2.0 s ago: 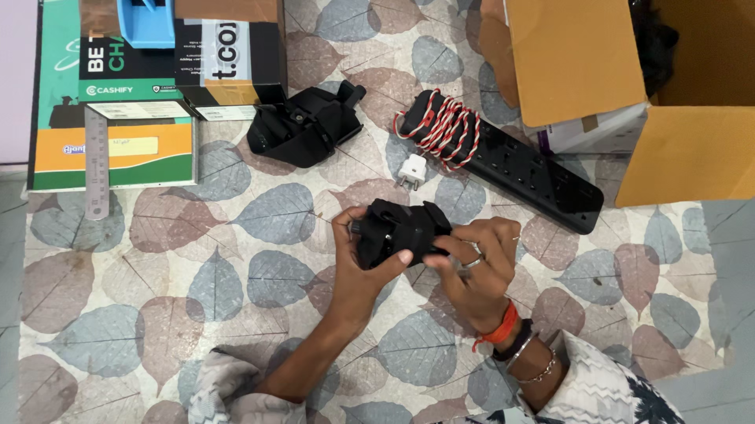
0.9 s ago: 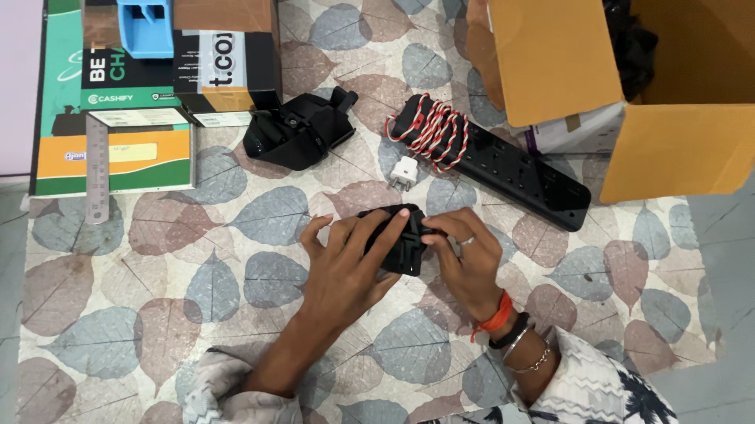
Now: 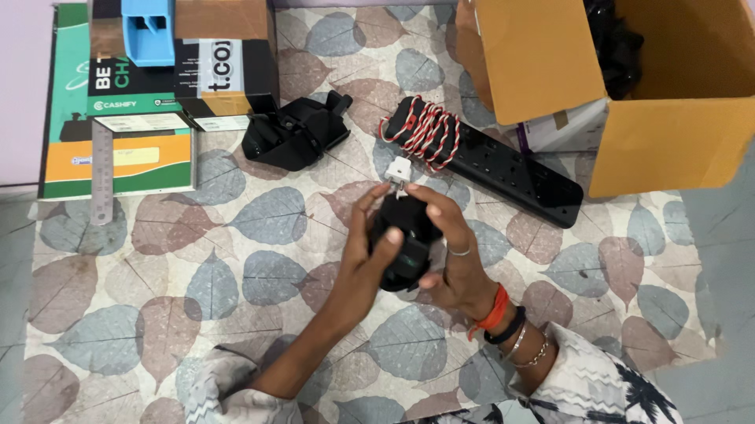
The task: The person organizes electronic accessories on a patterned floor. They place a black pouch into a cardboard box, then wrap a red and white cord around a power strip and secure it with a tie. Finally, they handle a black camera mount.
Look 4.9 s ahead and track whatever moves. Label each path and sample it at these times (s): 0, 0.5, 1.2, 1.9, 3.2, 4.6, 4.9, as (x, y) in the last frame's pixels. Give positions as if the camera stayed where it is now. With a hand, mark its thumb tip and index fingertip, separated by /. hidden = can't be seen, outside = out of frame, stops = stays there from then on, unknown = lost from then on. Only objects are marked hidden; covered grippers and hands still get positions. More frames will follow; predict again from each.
black bundled strap mount: (405, 240) (434, 207) (657, 3) outside outside outside outside
black power strip with red and white cord: (484, 161) (484, 161) (484, 161) (484, 161) (484, 161) (406, 210) (344, 207)
left hand: (395, 231)/(386, 188) (391, 180)/(423, 162) outside outside outside (415, 170)/(405, 140) (402, 219)/(404, 141)
right hand: (421, 282)/(428, 207) (466, 196)/(468, 140) outside outside outside (459, 196)/(455, 179) (471, 168)/(465, 121)

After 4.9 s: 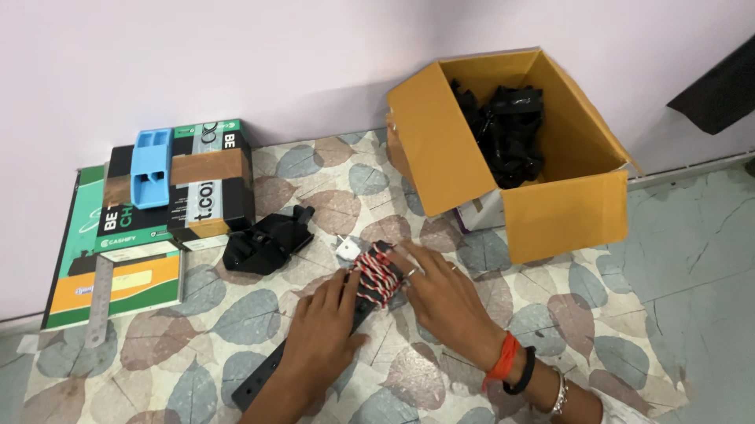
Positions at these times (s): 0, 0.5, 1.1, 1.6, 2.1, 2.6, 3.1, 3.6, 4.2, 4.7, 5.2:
black power strip with red and white cord: (316, 330) (300, 295) (301, 301) (298, 314) (294, 323) (303, 345) (295, 339) (298, 338) (296, 348) (295, 346) (299, 353)
left hand: (363, 340)/(355, 269) (319, 332)/(354, 272) (356, 333)/(349, 285) (373, 354)/(348, 293) (358, 352)/(348, 310) (350, 350)/(357, 320) (350, 340)/(328, 288) (356, 336)/(334, 284) (356, 329)/(328, 286) (368, 326)/(337, 275) (352, 317)/(346, 283)
right hand: (408, 291)/(397, 252) (406, 280)/(391, 252) (388, 289)/(376, 270) (391, 293)/(370, 275) (383, 294)/(371, 270) (394, 306)/(395, 280) (404, 335)/(405, 331) (373, 317)/(373, 293) (383, 303)/(378, 285) (388, 305)/(370, 281) (372, 303)/(372, 280)

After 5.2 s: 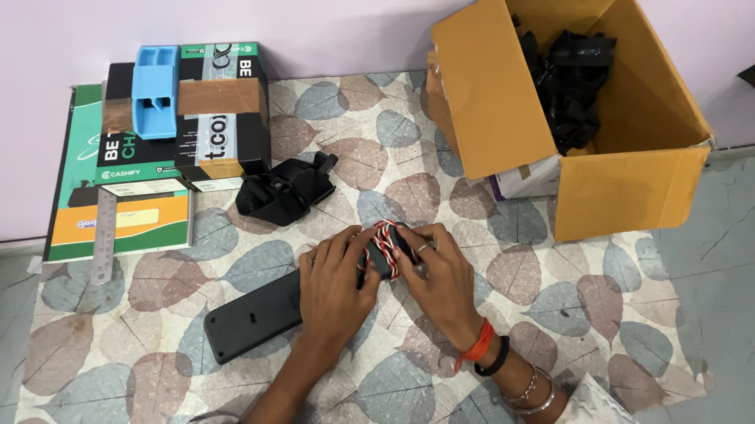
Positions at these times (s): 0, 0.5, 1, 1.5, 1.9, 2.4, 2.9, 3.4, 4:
left hand: (374, 264)/(370, 228) (372, 256)/(368, 246) (373, 238)/(356, 232) (369, 227)/(364, 228) (394, 283)/(366, 229) (401, 289)/(379, 231) (391, 285)/(389, 239) (391, 290)/(393, 246) (390, 293)/(380, 244)
right hand: (397, 250)/(399, 226) (397, 247)/(402, 233) (406, 251)/(402, 230) (406, 251)/(405, 234) (413, 290)/(399, 248) (441, 241)/(434, 233) (419, 234)/(408, 223) (420, 245)/(407, 242) (431, 260)/(425, 243)

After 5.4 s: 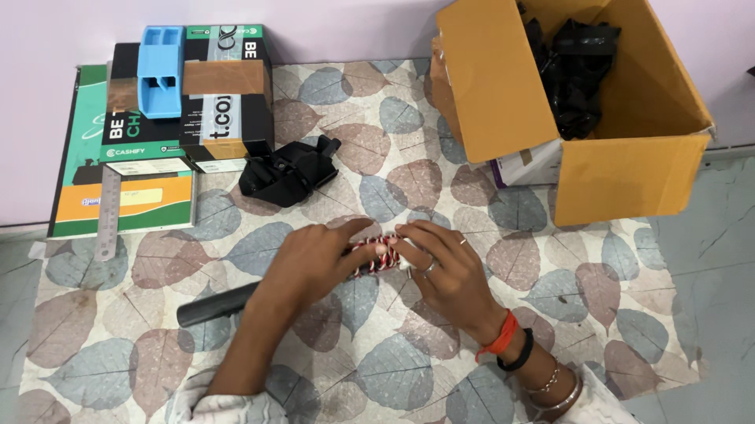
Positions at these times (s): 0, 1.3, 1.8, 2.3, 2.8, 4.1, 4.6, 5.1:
left hand: (383, 248)/(368, 225) (391, 289)/(372, 227) (388, 281)/(379, 235) (385, 281)/(372, 239) (386, 281)/(373, 234) (387, 275)/(381, 235) (388, 278)/(379, 242) (393, 279)/(374, 223)
right hand: (415, 264)/(395, 241) (397, 261)/(398, 241) (392, 266)/(391, 237) (393, 272)/(392, 236) (391, 251)/(394, 219) (385, 212)/(382, 205) (378, 214)/(383, 208) (390, 236)/(381, 216)

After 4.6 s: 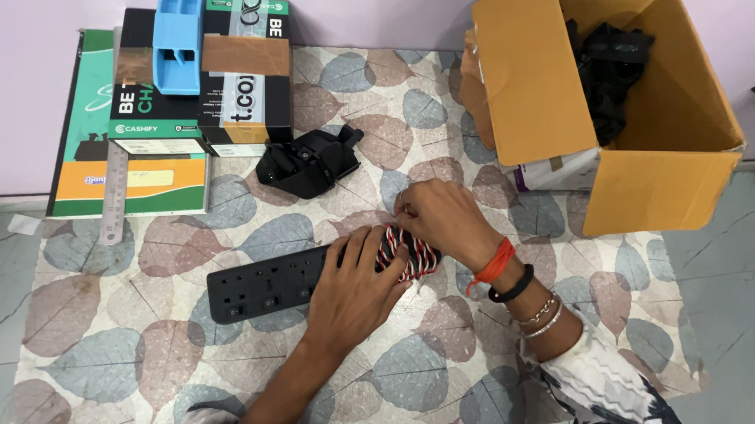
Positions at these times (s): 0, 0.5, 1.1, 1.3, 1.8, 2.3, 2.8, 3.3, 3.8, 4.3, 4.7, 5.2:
left hand: (407, 286)/(401, 247) (412, 286)/(398, 228) (397, 289)/(385, 238) (397, 289)/(390, 237) (395, 292)/(394, 242) (393, 290)/(392, 245) (391, 285)/(399, 235) (383, 281)/(393, 225) (401, 297)/(396, 222) (403, 295)/(402, 223) (408, 292)/(402, 224) (407, 298)/(380, 218)
right hand: (400, 218)/(404, 212) (411, 242)/(404, 220) (422, 256)/(416, 235) (420, 260)/(413, 237) (415, 277)/(410, 239) (406, 263)/(403, 239) (397, 284)/(399, 238) (384, 298)/(394, 244) (395, 306)/(410, 233) (410, 293)/(405, 245) (412, 294)/(398, 242) (412, 293)/(388, 236)

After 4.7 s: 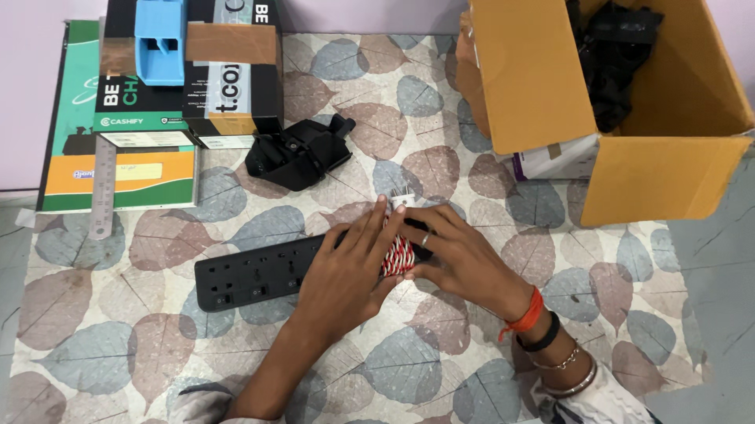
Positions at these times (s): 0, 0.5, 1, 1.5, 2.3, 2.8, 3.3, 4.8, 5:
left hand: (407, 278)/(398, 208) (406, 284)/(375, 203) (401, 291)/(388, 215) (403, 286)/(381, 237) (406, 283)/(389, 228) (407, 283)/(383, 221) (407, 283)/(384, 222) (391, 273)/(382, 217) (392, 273)/(388, 212)
right hand: (411, 280)/(396, 227) (410, 279)/(385, 221) (418, 274)/(407, 240) (409, 278)/(392, 213) (409, 277)/(397, 227) (407, 275)/(398, 230) (403, 277)/(387, 234) (399, 279)/(382, 236) (400, 282)/(390, 223)

